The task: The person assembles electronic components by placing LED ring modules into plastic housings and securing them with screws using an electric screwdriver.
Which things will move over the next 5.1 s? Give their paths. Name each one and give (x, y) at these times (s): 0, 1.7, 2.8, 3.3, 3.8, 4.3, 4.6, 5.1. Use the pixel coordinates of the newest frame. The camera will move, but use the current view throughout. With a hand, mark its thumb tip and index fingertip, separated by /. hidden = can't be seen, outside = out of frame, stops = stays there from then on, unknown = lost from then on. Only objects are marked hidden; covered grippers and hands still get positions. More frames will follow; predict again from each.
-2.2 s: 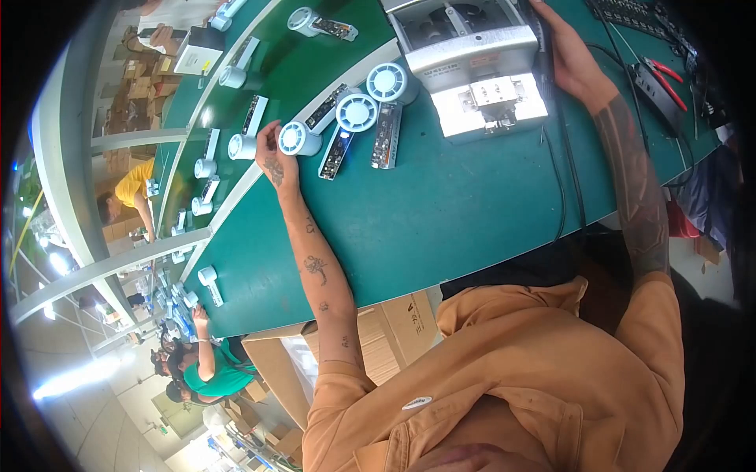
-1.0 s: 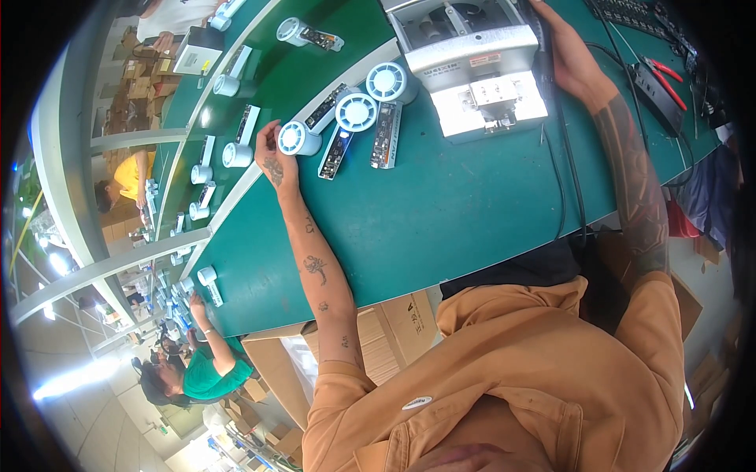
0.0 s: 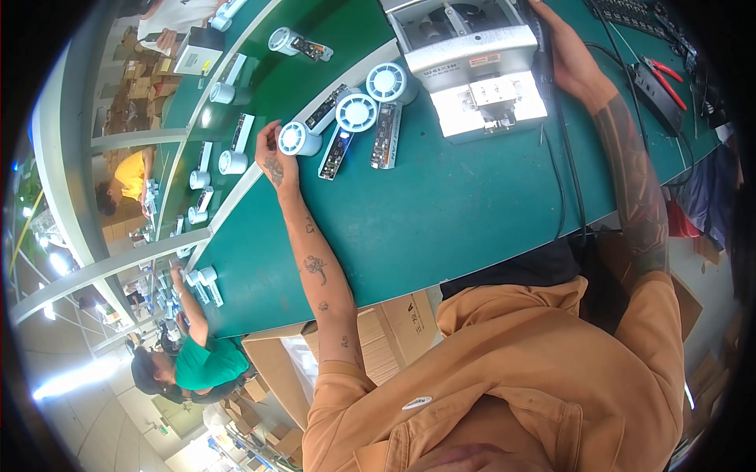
black electric screwdriver: (542, 47) (551, 30) (539, 35) (532, 40) (536, 37) (539, 35) (538, 36) (536, 45)
light blue handheld fan with exposed circuit board: (298, 45) (298, 45) (298, 45) (274, 83) (273, 78) (273, 79) (275, 80) (243, 82)
left hand: (280, 125)/(279, 121) (192, 455)/(136, 469) (293, 265)/(278, 253) (279, 97)/(283, 75) (281, 82)/(279, 75) (280, 78)/(273, 70) (284, 80)/(276, 78) (250, 82)/(239, 73)
right hand: outside/(514, 7) outside/(512, 10) (544, 3)/(524, 17) (532, 0)/(511, 17) (535, 0)/(515, 17) stops

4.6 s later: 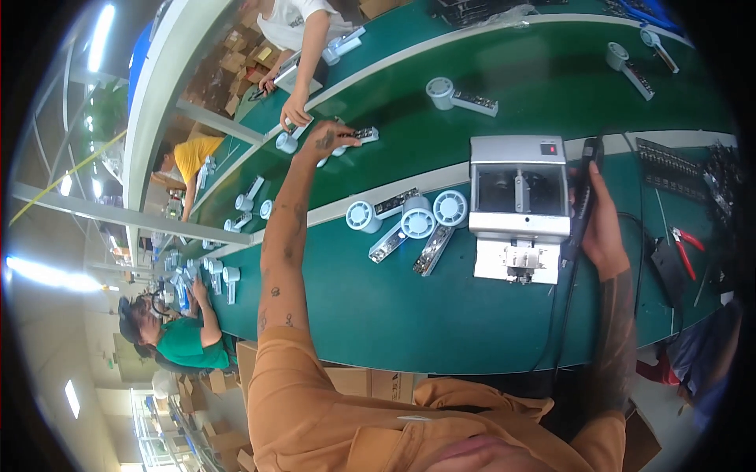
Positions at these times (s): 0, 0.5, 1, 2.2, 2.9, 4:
black electric screwdriver: (584, 195) (578, 203) (577, 193) (586, 193) (652, 271) (546, 295)
light blue handheld fan with exposed circuit board: (352, 139) (327, 140) (455, 326) (452, 326) (471, 314) (474, 314)
left hand: (360, 145)/(353, 137) (333, 145)/(327, 131) (452, 341)/(455, 323) (462, 338)/(475, 319) (478, 329)/(487, 312) (479, 328)/(489, 311)
right hand: (595, 162)/(572, 171) (590, 165)/(568, 175) (585, 158)/(563, 165) (592, 159)/(575, 156) (721, 314)/(667, 184) (567, 336)/(544, 224)

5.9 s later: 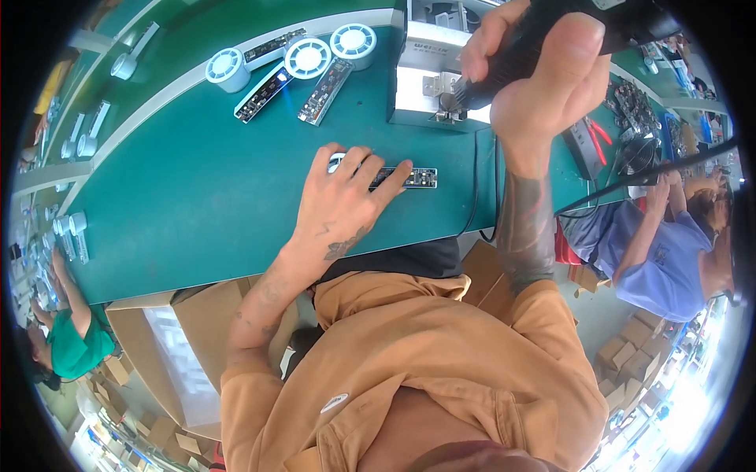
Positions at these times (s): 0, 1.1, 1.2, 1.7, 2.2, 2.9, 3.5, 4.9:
black electric screwdriver: (555, 41) (550, 115) (547, 118) (550, 137) (547, 36) (565, 126) (563, 148) hidden
light blue handheld fan with exposed circuit board: (382, 175) (383, 173) (384, 174) (382, 172) (393, 157) (396, 157) (398, 158) (395, 123)
left hand: (390, 189)/(404, 166) (390, 187)/(403, 167) (390, 186)/(403, 166) (388, 186)/(402, 164) (401, 172)/(414, 149) (403, 173)/(417, 150) (406, 175)/(419, 151) (385, 141)/(361, 97)
right hand: (649, 93)/outside (606, 147)/(532, 51) (598, 152)/(530, 54) (574, 176)/(509, 72) (591, 7)/outside (623, 159)/(550, 64) (608, 208)/(554, 94) (561, 113)/(525, 103)

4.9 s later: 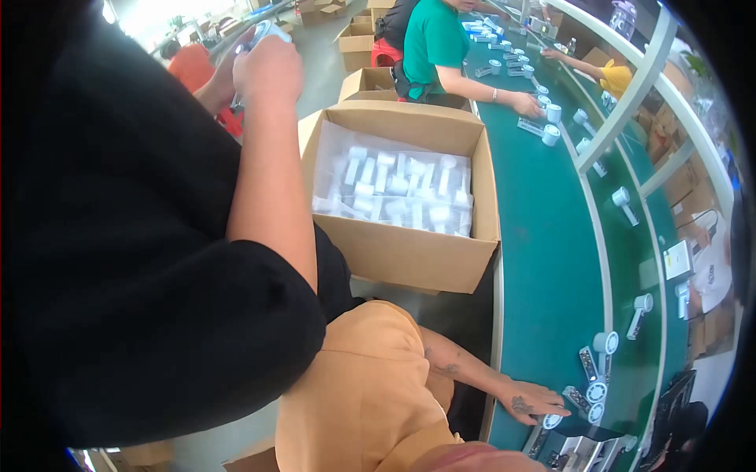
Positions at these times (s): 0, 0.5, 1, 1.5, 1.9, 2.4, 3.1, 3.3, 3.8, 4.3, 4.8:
black electric screwdriver: hidden hidden hidden hidden hidden outside outside outside (608, 462) (606, 461) (601, 466)
right hand: outside outside outside outside outside outside outside/(622, 470) outside/(621, 467) (608, 466)/(603, 446) (606, 464)/(614, 440) (590, 470)/(610, 444)

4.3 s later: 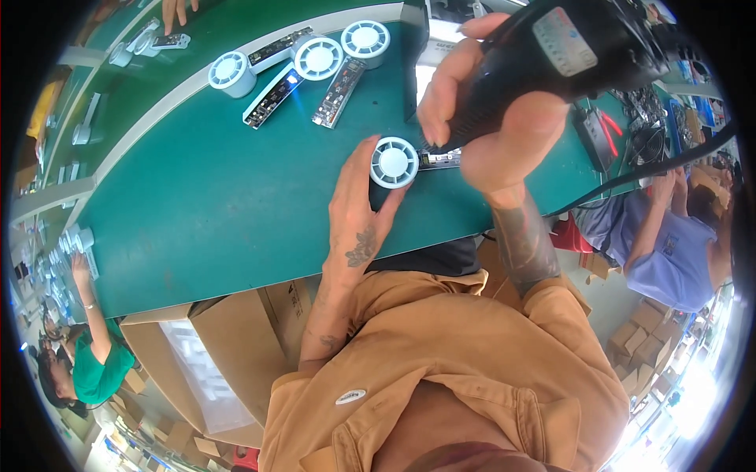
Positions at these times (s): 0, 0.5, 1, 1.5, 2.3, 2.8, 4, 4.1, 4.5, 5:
black electric screwdriver: (543, 68) (557, 93) (578, 55) (588, 69) (590, 54) (587, 98) (576, 146) (621, 184) (569, 159) (559, 166)
light blue handheld fan with exposed circuit board: (418, 162) (415, 163) (416, 161) (418, 159) (414, 159) (419, 159) (415, 162) (402, 184) (192, 11) (202, 28)
left hand: (403, 182)/(376, 139) (399, 185)/(373, 142) (399, 183)/(372, 139) (401, 182)/(373, 137) (402, 182)/(375, 136) (403, 181)/(375, 136) (400, 184)/(374, 136) (384, 202)/(347, 153) (198, 31)/(168, 21) outside
right hand: (573, 111)/(463, 15) (564, 163)/(478, 36) (665, 108)/(631, 5) (659, 64)/(590, 9) unknown

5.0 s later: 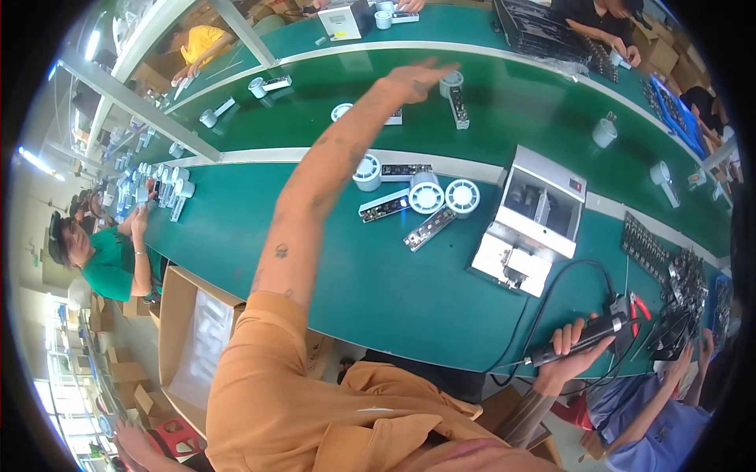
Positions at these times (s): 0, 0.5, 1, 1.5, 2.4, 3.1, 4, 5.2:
black electric screwdriver: (575, 340) (575, 340) (625, 353) (561, 250) (559, 296) (593, 343) (604, 357) (587, 317)
light blue handheld fan with exposed circuit board: (455, 98) (434, 99) (415, 304) (444, 310) (438, 302) (455, 308) (454, 308) (450, 303)
left hand: (419, 91)/(452, 65) (415, 99)/(431, 78) (381, 297)/(394, 271) (427, 315)/(438, 291) (440, 315)/(453, 297) (456, 316)/(465, 298) (450, 317)/(459, 305) (446, 313)/(459, 301)
right hand: (611, 336)/(595, 312) (611, 333)/(595, 309) (663, 398)/(663, 299) (573, 248)/(563, 209) (564, 335)/(548, 254) (623, 381)/(624, 310) (628, 415)/(639, 323) (624, 368)/(588, 257)

